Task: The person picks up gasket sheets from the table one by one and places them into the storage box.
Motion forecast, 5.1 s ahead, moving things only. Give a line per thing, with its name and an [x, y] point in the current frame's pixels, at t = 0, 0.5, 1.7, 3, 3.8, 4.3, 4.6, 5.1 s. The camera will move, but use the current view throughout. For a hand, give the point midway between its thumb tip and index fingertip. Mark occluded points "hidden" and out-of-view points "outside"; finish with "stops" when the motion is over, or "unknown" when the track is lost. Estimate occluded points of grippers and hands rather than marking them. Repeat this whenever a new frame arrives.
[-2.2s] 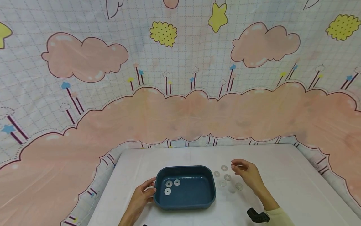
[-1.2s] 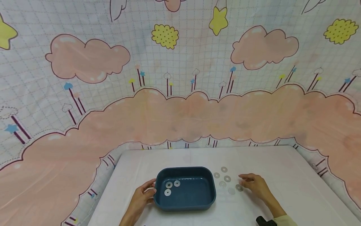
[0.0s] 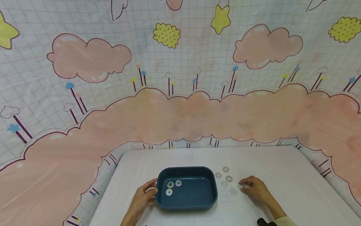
silver metal washer: [241, 186] [242, 186] [239, 179] [216, 173] [201, 173] [191, 175] [186, 178] [181, 184]
right hand: [236, 187] [237, 186] [235, 176] [214, 170] [198, 169] [188, 172] [183, 175] [178, 181]

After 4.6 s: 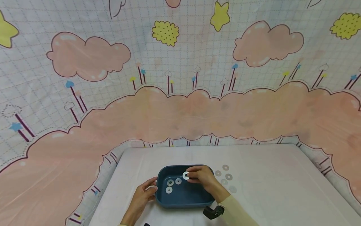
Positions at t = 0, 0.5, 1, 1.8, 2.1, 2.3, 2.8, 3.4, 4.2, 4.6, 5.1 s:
silver metal washer: [186, 176] [181, 182] [180, 187] [179, 189] stops
right hand: [183, 173] [178, 179] [178, 184] [177, 184] [180, 181] [183, 179] [195, 177] [211, 171] [227, 166] stops

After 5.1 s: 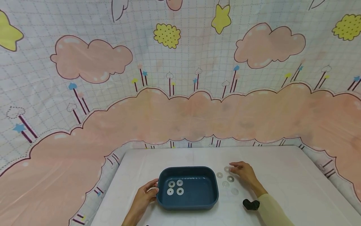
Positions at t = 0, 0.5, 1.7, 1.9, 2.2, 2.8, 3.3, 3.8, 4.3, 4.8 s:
silver metal washer: [227, 169] [227, 169] [229, 169] [229, 169] [231, 168] [232, 167] [231, 166] [229, 166] [225, 168] [215, 169]
right hand: [226, 167] [224, 168] [228, 169] [228, 168] [230, 167] [230, 166] [230, 165] [228, 164] [223, 167] [214, 167]

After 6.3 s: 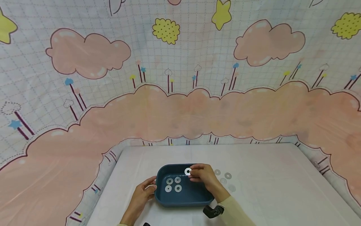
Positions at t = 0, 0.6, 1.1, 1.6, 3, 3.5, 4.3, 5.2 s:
silver metal washer: [188, 171] [186, 176] [187, 179] stops
right hand: [186, 170] [184, 174] [185, 177] [184, 177] [206, 164] [222, 164] [230, 168] [227, 174]

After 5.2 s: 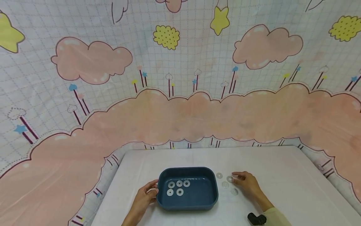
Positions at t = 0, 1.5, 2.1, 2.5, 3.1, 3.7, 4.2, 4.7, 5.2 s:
silver metal washer: [230, 179] [234, 178] [235, 175] [234, 173] [227, 170] [215, 171] [207, 172] [196, 175] [190, 180]
right hand: [229, 177] [232, 177] [233, 175] [232, 172] [225, 168] [214, 169] [205, 169] [195, 173] [187, 177]

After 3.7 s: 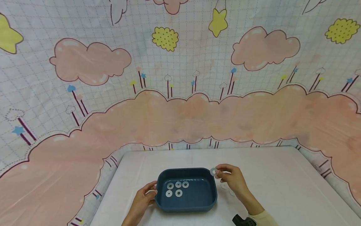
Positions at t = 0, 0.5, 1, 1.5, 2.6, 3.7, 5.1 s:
silver metal washer: [214, 172] [206, 173] [195, 176] [188, 181] [187, 191] stops
right hand: [212, 169] [204, 170] [194, 174] [186, 178] [185, 188] [186, 181] [216, 173]

